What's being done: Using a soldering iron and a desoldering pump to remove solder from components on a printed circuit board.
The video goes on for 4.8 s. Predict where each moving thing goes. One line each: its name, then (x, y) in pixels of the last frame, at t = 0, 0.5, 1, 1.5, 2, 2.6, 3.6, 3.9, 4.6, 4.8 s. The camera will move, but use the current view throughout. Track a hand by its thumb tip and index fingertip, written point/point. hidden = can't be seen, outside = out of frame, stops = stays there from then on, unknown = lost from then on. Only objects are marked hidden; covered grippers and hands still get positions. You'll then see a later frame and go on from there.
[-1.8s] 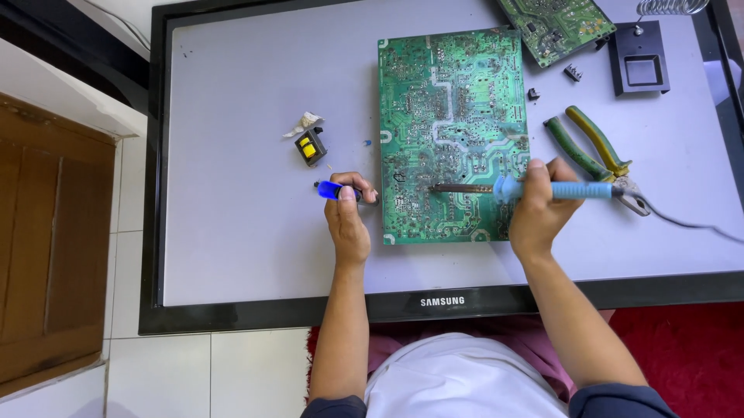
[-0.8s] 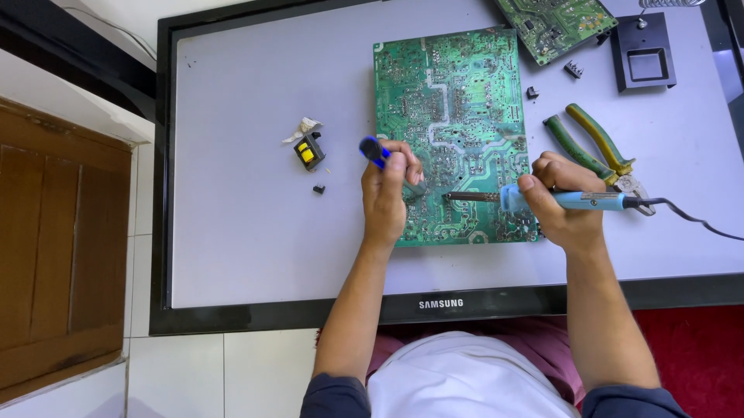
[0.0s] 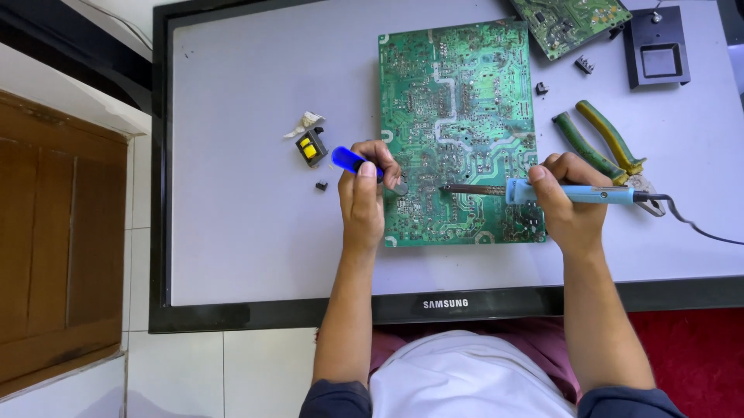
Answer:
light blue soldering iron: (537, 192) (544, 182) (543, 183) (543, 184) (543, 182) (541, 181) (534, 190) (531, 203) (492, 175) (481, 161)
blue desoldering pump: (367, 172) (388, 175) (400, 170) (417, 182) (404, 167) (404, 168) (375, 189) (370, 182) (340, 190) (334, 187)
left hand: (371, 163)/(390, 164) (391, 169)/(406, 171) (404, 166)/(420, 169) (452, 184)/(440, 173) (433, 167)/(427, 160) (422, 175)/(427, 161) (366, 185)/(389, 209) (374, 176)/(390, 193) (346, 185)/(364, 202) (337, 181)/(357, 200)
right hand: (535, 166)/(555, 197) (554, 159)/(558, 183) (552, 159)/(557, 184) (551, 157)/(549, 182) (551, 154)/(548, 180) (550, 152)/(546, 180) (532, 164)/(546, 191) (518, 196)/(542, 209) (463, 170)/(491, 179) (459, 160)/(479, 170)

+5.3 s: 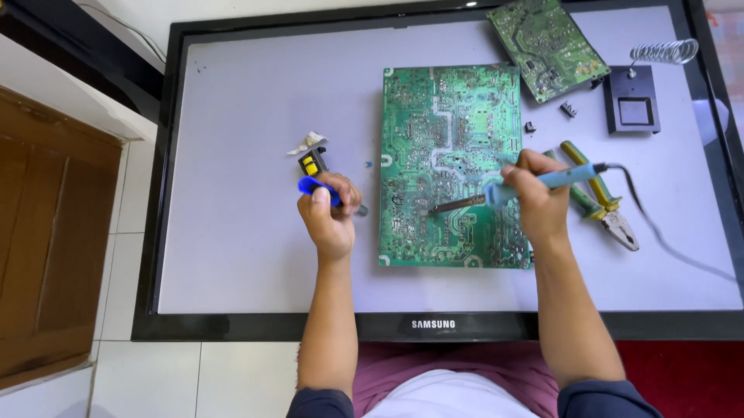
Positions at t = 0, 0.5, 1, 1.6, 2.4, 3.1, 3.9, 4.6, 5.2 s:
light blue soldering iron: (514, 189) (520, 188) (514, 195) (517, 195) (484, 228) (504, 201) (518, 194) (524, 188) (536, 182)
blue desoldering pump: (330, 196) (336, 196) (342, 191) (338, 193) (355, 172) (381, 199) (381, 187) (399, 195) (409, 197)
left hand: (325, 186)/(347, 205) (324, 185)/(354, 201) (344, 185)/(358, 188) (342, 186)/(356, 194) (348, 165)/(371, 174) (395, 190)/(402, 203) (386, 179)/(407, 184) (399, 191)/(414, 201) (435, 197)/(429, 193)
right hand: (504, 170)/(523, 190) (515, 167)/(533, 186) (506, 173)/(528, 195) (508, 170)/(530, 197) (470, 205)/(485, 228) (496, 182)/(512, 205) (510, 169)/(532, 197) (517, 159)/(537, 190) (532, 155)/(557, 184)

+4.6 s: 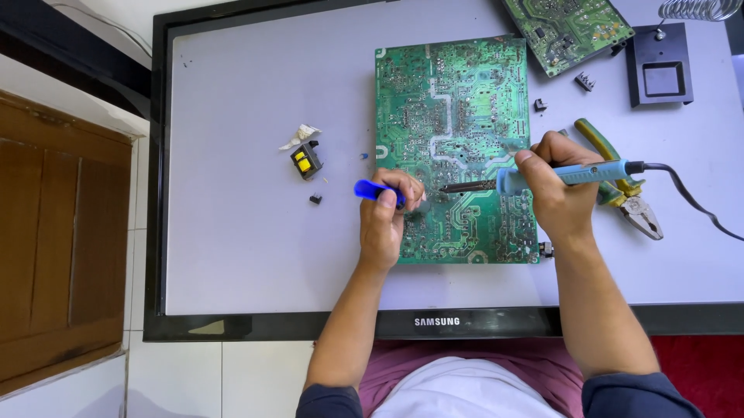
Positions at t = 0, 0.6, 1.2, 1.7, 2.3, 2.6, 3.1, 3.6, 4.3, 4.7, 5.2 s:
light blue soldering iron: (529, 180) (542, 173) (523, 184) (515, 186) (462, 208) (439, 198) (494, 154) (535, 175) (537, 168) (527, 171) (486, 183)
blue desoldering pump: (391, 195) (401, 196) (352, 194) (348, 192) (347, 176) (342, 176) (346, 176) (376, 193) (389, 193) (354, 197) (351, 179)
left hand: (389, 192)/(408, 199) (428, 195)/(424, 191) (313, 207)/(371, 198) (321, 185)/(368, 203) (340, 167)/(364, 172) (332, 164)/(352, 170) (336, 166)/(355, 173) (372, 185)/(390, 191) (412, 192)/(412, 192) (315, 212)/(374, 206) (349, 171)/(369, 182)
right hand: (520, 148)/(543, 182) (537, 143)/(566, 176) (514, 156)/(532, 183) (504, 158)/(526, 187) (439, 203)/(457, 219) (416, 202)/(432, 205) (480, 137)/(505, 155) (527, 151)/(555, 170) (535, 141)/(555, 167) (523, 144)/(540, 168) (464, 175)/(490, 192)

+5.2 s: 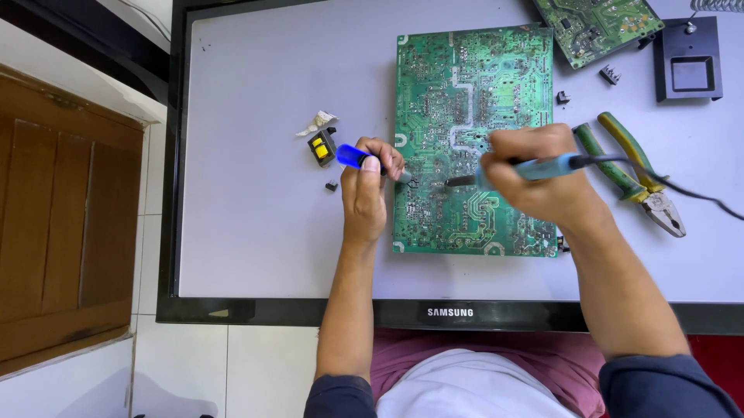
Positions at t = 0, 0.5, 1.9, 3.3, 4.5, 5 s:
light blue soldering iron: (511, 173) (483, 148) (573, 171) (481, 149) (561, 181) (569, 180)
blue desoldering pump: (373, 165) (366, 165) (406, 171) (377, 165) (405, 169) (427, 170)
left hand: (373, 157)/(391, 169) (360, 156)/(381, 167) (426, 168)/(428, 165) (381, 157)/(406, 162) (408, 162)/(426, 167) (460, 175)/(448, 161)
right hand: (488, 164)/(515, 182) (468, 150)/(478, 161) (570, 145)/(589, 172) (463, 151)/(477, 161) (550, 156)/(583, 180) (561, 157)/(583, 180)

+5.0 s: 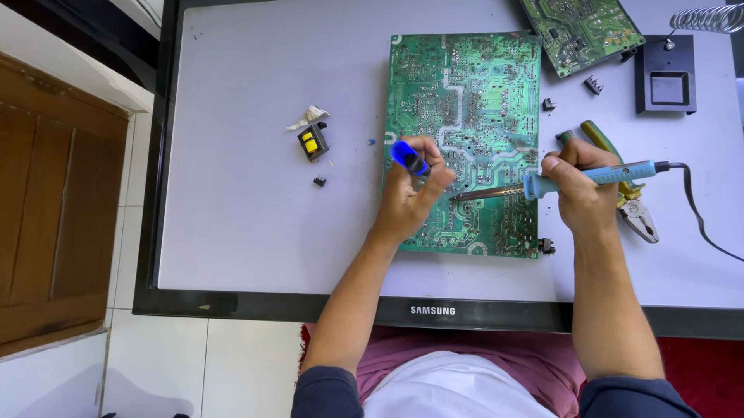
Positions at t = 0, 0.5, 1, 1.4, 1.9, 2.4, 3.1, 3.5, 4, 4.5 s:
light blue soldering iron: (553, 182) (542, 179) (530, 185) (505, 181) (469, 134) (466, 159) (533, 184) (548, 175) stops
blue desoldering pump: (417, 166) (362, 160) (371, 174) (381, 160) (361, 159) (343, 159) (373, 164) (379, 169) (395, 167) (368, 163)
left hand: (450, 171)/(438, 158) (375, 164)/(388, 158) (364, 172)/(391, 192) (389, 154)/(410, 164) (356, 148)/(381, 155) (329, 148)/(350, 154) (364, 153)/(384, 162) (371, 157)/(392, 165) (401, 161)/(414, 164) (399, 161)/(393, 152)
right hand: (547, 160)/(567, 183) (545, 152)/(557, 179) (531, 156)/(549, 188) (497, 152)/(514, 188) (464, 129)/(475, 142) (448, 152)/(456, 162) (529, 155)/(544, 185) (562, 143)/(565, 170) (565, 146)/(574, 176) (563, 144)/(564, 173)

